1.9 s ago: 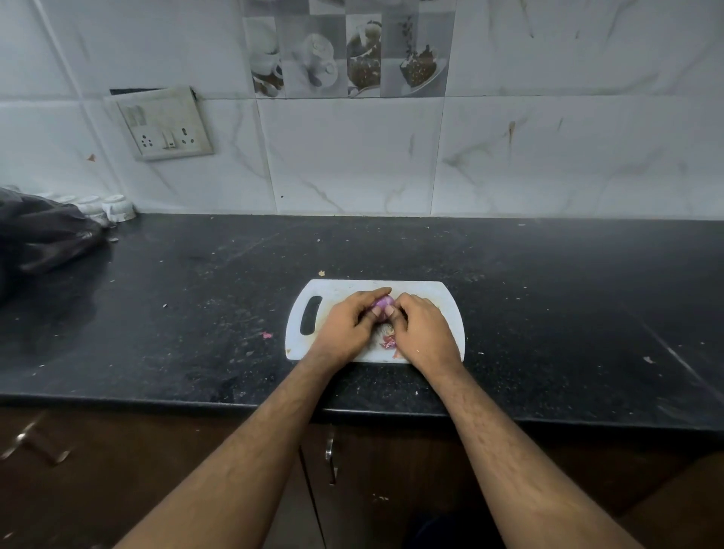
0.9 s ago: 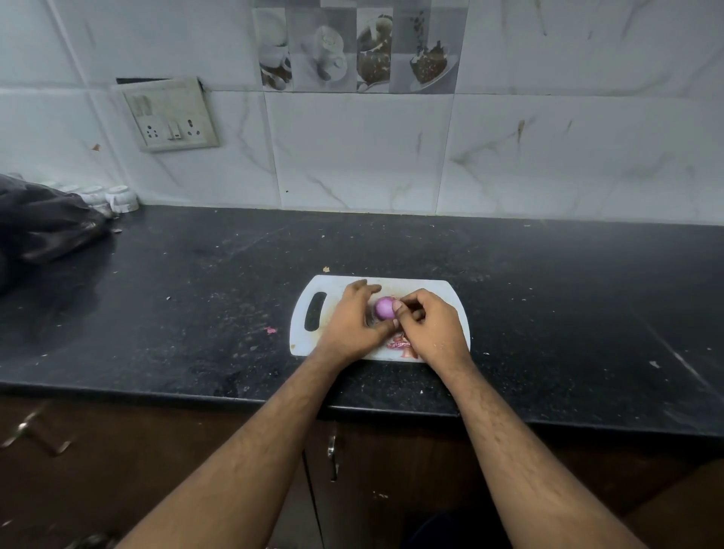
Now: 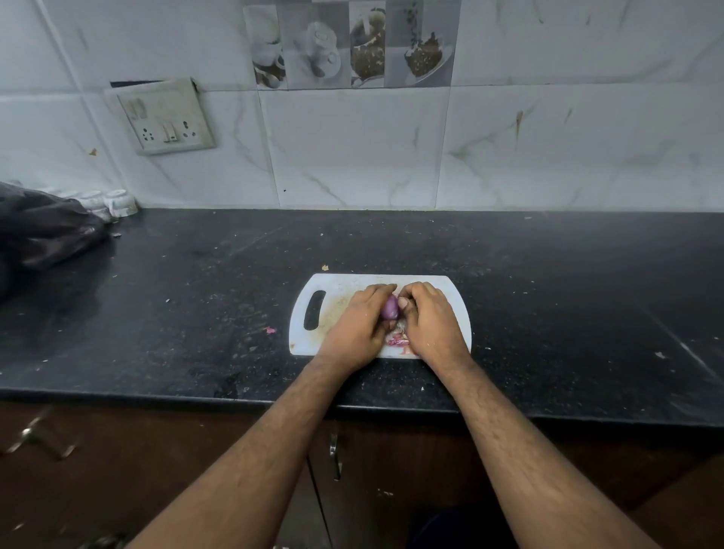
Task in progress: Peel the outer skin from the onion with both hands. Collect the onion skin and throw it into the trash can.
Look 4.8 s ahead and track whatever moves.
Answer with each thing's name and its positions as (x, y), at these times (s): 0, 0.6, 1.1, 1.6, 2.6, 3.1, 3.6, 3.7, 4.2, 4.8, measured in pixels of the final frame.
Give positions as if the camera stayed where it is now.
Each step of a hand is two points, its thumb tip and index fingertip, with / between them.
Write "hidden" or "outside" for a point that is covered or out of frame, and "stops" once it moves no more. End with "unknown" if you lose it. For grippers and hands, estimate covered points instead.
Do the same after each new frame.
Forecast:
small purple onion: (389, 307) (386, 303) (388, 304) (367, 295) (374, 295) (375, 300) (378, 294) stops
pink onion skin scraps: (398, 340) (398, 340) (398, 340) (398, 340) (398, 340) (401, 333) (403, 341) (406, 340) (411, 350) (487, 315)
left hand: (386, 321)/(390, 286) (390, 312)/(387, 283) (388, 317)/(390, 287) (375, 308)/(367, 280) (380, 294)/(382, 283) (369, 285)/(375, 298) (371, 330)/(367, 335) (370, 331)/(367, 332) (378, 332)/(371, 333) (429, 347)/(411, 317)
right hand: (405, 297)/(399, 302) (423, 292)/(413, 293) (405, 298)/(403, 300) (399, 294)/(397, 302) (401, 292)/(398, 291) (387, 332)/(385, 304) (383, 342)/(387, 330) (381, 339)/(380, 317) (401, 350)/(404, 344) (486, 300)/(473, 297)

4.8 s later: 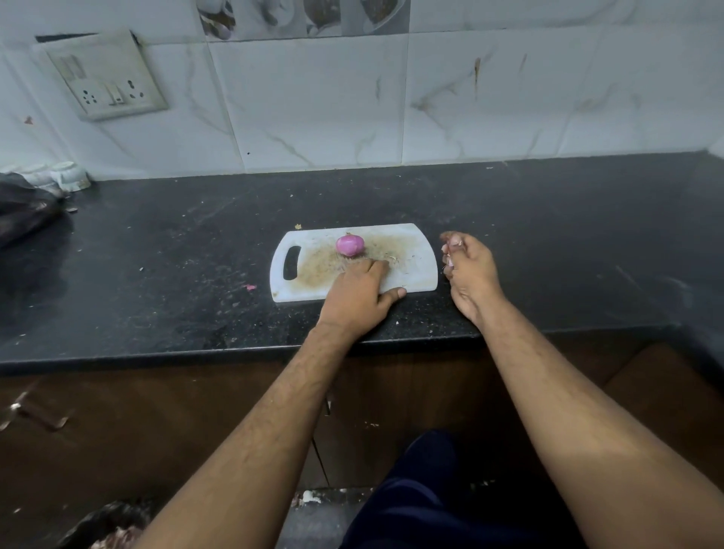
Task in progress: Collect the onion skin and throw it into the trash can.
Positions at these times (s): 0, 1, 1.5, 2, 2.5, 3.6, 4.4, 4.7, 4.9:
pink onion skin scraps: (451, 252) (451, 252) (443, 269) (412, 301) (232, 395) outside hidden hidden hidden
left hand: (401, 287)/(385, 263) (420, 297)/(429, 297) (398, 297)/(405, 282) (367, 283)/(366, 271) (148, 393)/(202, 360) outside outside/(41, 434) (66, 420)/(149, 350) (172, 348)/(234, 305)
right hand: (451, 241)/(439, 239) (453, 242)/(442, 241) (445, 256)/(442, 250) (413, 282)/(409, 271) (236, 356)/(211, 363) (29, 499)/(31, 520) (91, 407)/(77, 414) (209, 336)/(184, 334) (285, 305)/(268, 296)

